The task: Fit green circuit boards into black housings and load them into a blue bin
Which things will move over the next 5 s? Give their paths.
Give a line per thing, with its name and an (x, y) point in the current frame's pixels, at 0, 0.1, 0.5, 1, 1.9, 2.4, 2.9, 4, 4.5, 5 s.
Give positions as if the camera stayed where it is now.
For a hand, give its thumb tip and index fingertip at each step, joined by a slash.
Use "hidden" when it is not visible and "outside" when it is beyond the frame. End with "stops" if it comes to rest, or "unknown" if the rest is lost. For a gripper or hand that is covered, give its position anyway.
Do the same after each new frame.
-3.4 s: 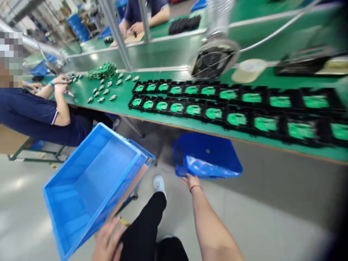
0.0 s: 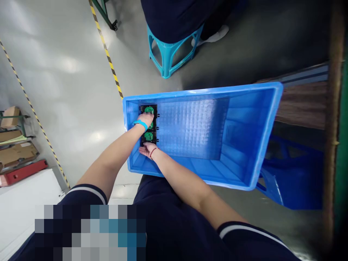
black housing with two green boards: outside outside outside outside (174, 122) (168, 116) stops
black housing with two green boards: outside outside outside outside outside (176, 146) (173, 146) stops
black housing with two green boards: outside outside outside outside outside outside outside (345, 220) outside (194, 124)
left hand: (149, 117)/(151, 116) (149, 118)/(151, 117) (250, 162)/(255, 155) outside (174, 123)/(174, 122) (166, 117)/(169, 116) (183, 117)/(185, 113) outside outside (197, 127)/(194, 123)

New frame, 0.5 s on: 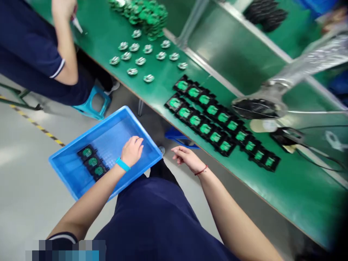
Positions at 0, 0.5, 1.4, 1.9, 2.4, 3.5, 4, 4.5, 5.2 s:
black housing with two green boards: (179, 108) (178, 109) (108, 149) (107, 147) (103, 148) stops
black housing with two green boards: (220, 141) (224, 142) (171, 139) (123, 163) (114, 166) stops
black housing with two green boards: (200, 125) (200, 125) (200, 125) (200, 125) (200, 125) (197, 143) (189, 145) (117, 143) (118, 138)
black housing with two green boards: (264, 159) (264, 159) hidden hidden hidden (268, 162) (250, 163) (225, 163) (131, 155)
left hand: (142, 145)/(143, 141) (181, 109)/(177, 106) (107, 150)/(109, 149) (105, 149)/(108, 147) (106, 143)/(107, 140) (204, 144)/(202, 144) (193, 144)/(190, 143) (119, 144)/(119, 142) (118, 138)/(120, 137)
right hand: (173, 152)/(172, 153) (224, 138)/(218, 136) (174, 139)/(169, 140) (123, 163)/(125, 164) (124, 165)/(122, 166) (283, 166)/(274, 161) unknown

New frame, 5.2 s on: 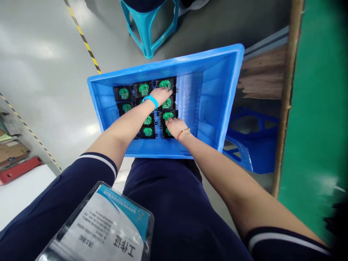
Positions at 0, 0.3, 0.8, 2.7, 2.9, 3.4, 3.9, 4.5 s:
black housing with two green boards: outside outside outside (189, 93) (189, 94) (186, 95) stops
black housing with two green boards: outside outside outside hidden (324, 163) (185, 133) (188, 129) (187, 126)
left hand: (166, 95)/(169, 94) (162, 97)/(166, 94) (169, 122)/(170, 120) (187, 93)/(189, 93) (187, 94)/(189, 93) (164, 117)/(165, 115) (169, 126)/(171, 125) (168, 127)/(170, 126)
right hand: (169, 125)/(168, 125) (166, 125)/(163, 124) (324, 176)/(313, 164) unknown

